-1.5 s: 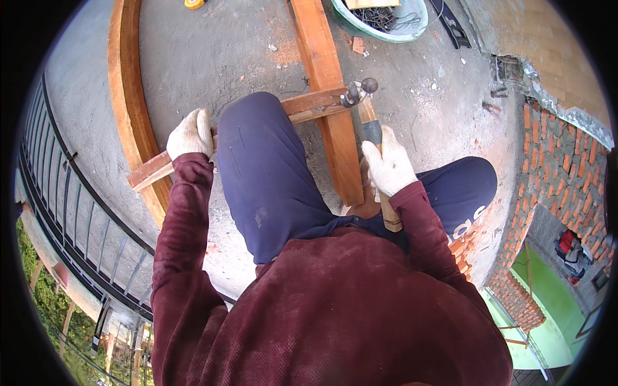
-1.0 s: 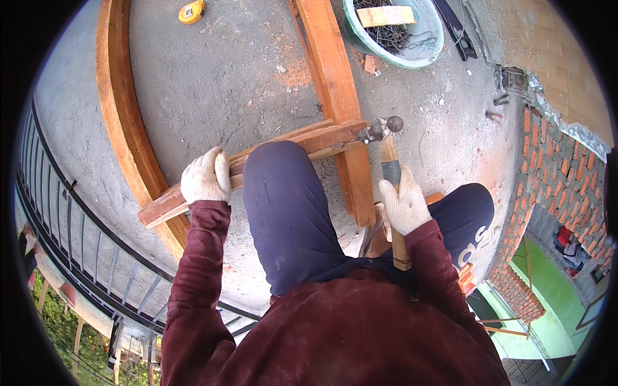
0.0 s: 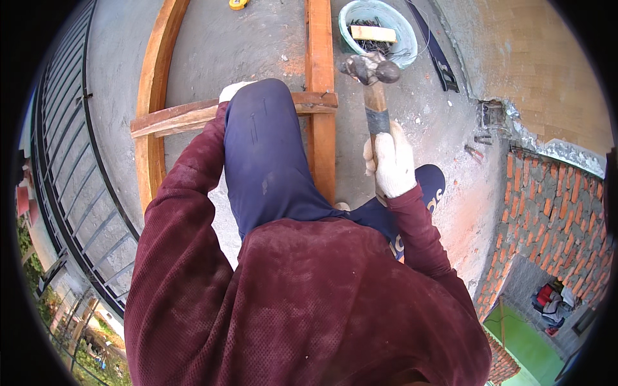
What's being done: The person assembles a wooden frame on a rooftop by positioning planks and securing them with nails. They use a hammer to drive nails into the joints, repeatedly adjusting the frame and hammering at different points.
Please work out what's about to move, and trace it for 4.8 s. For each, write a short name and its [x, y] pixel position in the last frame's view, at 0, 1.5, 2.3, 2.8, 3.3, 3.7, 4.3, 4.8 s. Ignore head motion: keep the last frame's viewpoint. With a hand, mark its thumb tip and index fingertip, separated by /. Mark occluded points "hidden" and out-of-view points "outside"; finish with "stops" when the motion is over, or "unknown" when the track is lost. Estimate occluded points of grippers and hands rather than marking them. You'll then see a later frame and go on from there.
claw hammer with wooden handle: [378, 118] [381, 134] [385, 114] [358, 134] [531, 207] [462, 114] [466, 88] [370, 118]
right hand: [379, 136]/[372, 132] [370, 143]/[371, 144] [371, 145]/[372, 136] [352, 163]/[353, 159] [436, 148]/[438, 134] [406, 140]/[406, 119] [403, 122]/[400, 100] [361, 152]/[360, 145]

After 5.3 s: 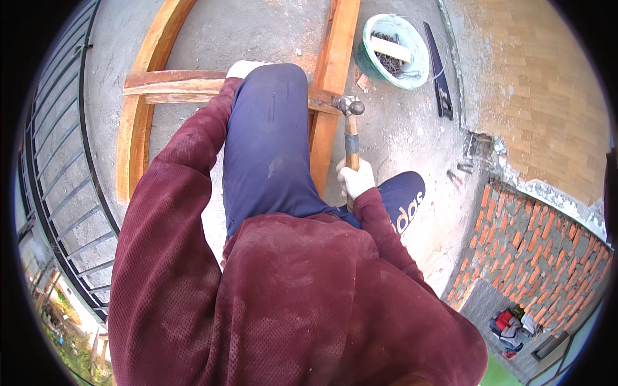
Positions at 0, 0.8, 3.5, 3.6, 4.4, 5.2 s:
claw hammer with wooden handle: [351, 144] [459, 108] [566, 259] [538, 226] [349, 130] [390, 101]
left hand: [268, 74]/[266, 72] [264, 74]/[268, 65] [261, 81]/[268, 65] [260, 81]/[267, 65] [260, 71]/[267, 56] [274, 78]/[275, 69]
right hand: [347, 171]/[347, 165] [410, 144]/[412, 122] [451, 137]/[455, 123] [427, 135]/[431, 123] [340, 178]/[338, 173] [364, 136]/[370, 134]

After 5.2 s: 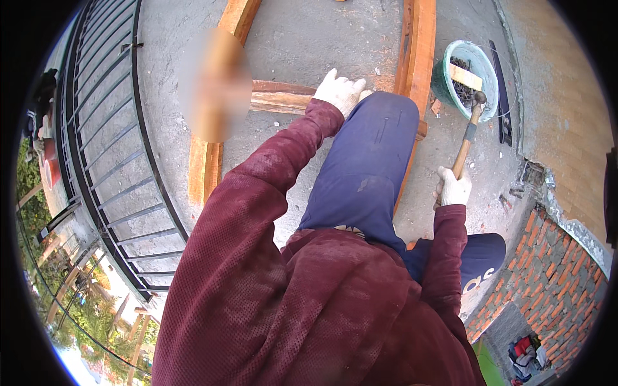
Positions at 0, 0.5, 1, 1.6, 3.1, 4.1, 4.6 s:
claw hammer with wooden handle: [467, 140] [420, 66] [404, 64] [424, 106] [221, 230] [235, 223] [212, 219]
short reddish wooden plank: [304, 93] [283, 77] stops
long orange wooden beam: [237, 19] [237, 19] [226, 52] [221, 44] [209, 64] stops
left hand: [360, 98]/[361, 88] [211, 80]/[169, 91] [225, 131]/[196, 124] [220, 131]/[210, 125] [214, 220]/[220, 221] [233, 212]/[235, 214] [233, 220]/[226, 206]
right hand: [440, 170]/[445, 168] [433, 104]/[425, 90] [427, 97]/[421, 89] [396, 82]/[392, 78] [303, 180]/[282, 162] [298, 179]/[277, 164] [266, 179]/[254, 159]

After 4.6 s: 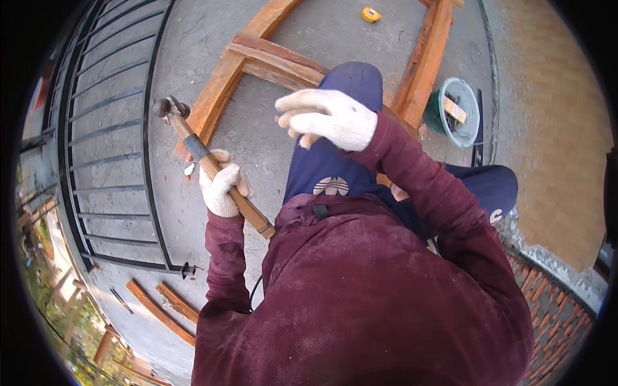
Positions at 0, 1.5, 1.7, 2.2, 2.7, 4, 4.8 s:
claw hammer with wooden handle: [208, 162] [369, 248] [378, 234] [391, 228] [391, 220] [390, 216] hidden
short reddish wooden plank: [314, 69] [340, 96] [339, 109] [280, 97] [299, 114] [310, 115] [316, 83]
left hand: [231, 168]/[225, 155] [385, 116]/[376, 113] [384, 118]/[372, 108] [222, 39]/[207, 40] [212, 61]/[208, 60] [214, 61]/[212, 57] [230, 47]/[226, 51]
right hand: [295, 122]/[281, 108] [413, 165]/[426, 155] [407, 168]/[423, 155] [417, 147]/[402, 142] [414, 143]/[396, 139] [402, 145]/[389, 144] [467, 198]/[463, 195]

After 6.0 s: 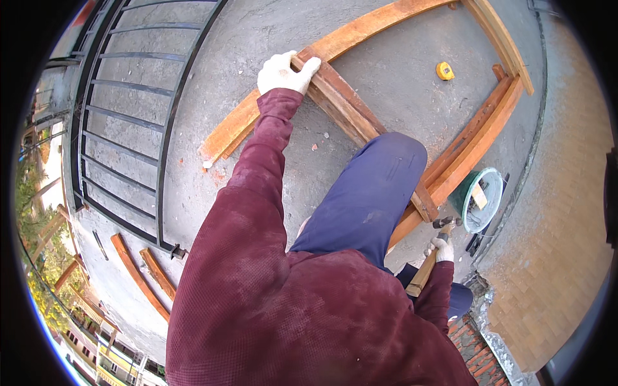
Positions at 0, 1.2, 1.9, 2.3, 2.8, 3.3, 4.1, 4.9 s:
claw hammer with wooden handle: [432, 255] [416, 242] [423, 216] [417, 219] [430, 242] [430, 242] [430, 242] [457, 239]
short reddish wooden plank: [367, 120] [360, 138] [369, 118] stops
steel nail: hidden hidden hidden hidden hidden hidden [507, 246] [307, 49]
left hand: [317, 62]/[292, 55] [280, 46]/[270, 54] [458, 351]/[480, 328] [460, 368]/[481, 344] [435, 246]/[423, 227] [427, 209]/[421, 200] [464, 208]/[468, 194] [300, 38]/[295, 33]
right hand: [434, 238]/[439, 234] [416, 228]/[422, 222] [414, 228]/[433, 198] [404, 224]/[428, 200] [481, 210]/[481, 204] [454, 186]/[453, 183] [475, 201]/[474, 190] [446, 256]/[451, 224]

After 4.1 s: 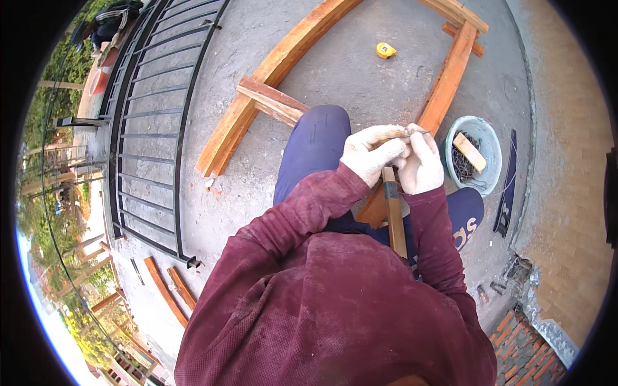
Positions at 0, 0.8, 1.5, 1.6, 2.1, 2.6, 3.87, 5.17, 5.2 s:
claw hammer with wooden handle: [394, 207] [411, 186] [278, 78] [267, 72] [243, 65] [242, 65] outside [187, 8] [206, 26]
short reddish wooden plank: [295, 106] [295, 106] [295, 106] [295, 106] [295, 106] [295, 106] [276, 97] stops
steel nail: [409, 133] [227, 81] [229, 78] [230, 77] [229, 77] [230, 79] [211, 87] stops
left hand: [398, 146]/[402, 132] [240, 76]/[237, 74] [245, 77]/[247, 75] [246, 77]/[246, 75] [249, 80]/[249, 76] [253, 80]/[252, 78] [324, 96]/[317, 104] stops
right hand: [416, 136]/[409, 126] [409, 212]/[413, 178] [289, 98]/[297, 79] [277, 89]/[283, 71] [251, 74]/[259, 62] [252, 76]/[255, 63] [234, 38]/[232, 25] [211, 36]/[212, 29] [221, 41]/[221, 34]

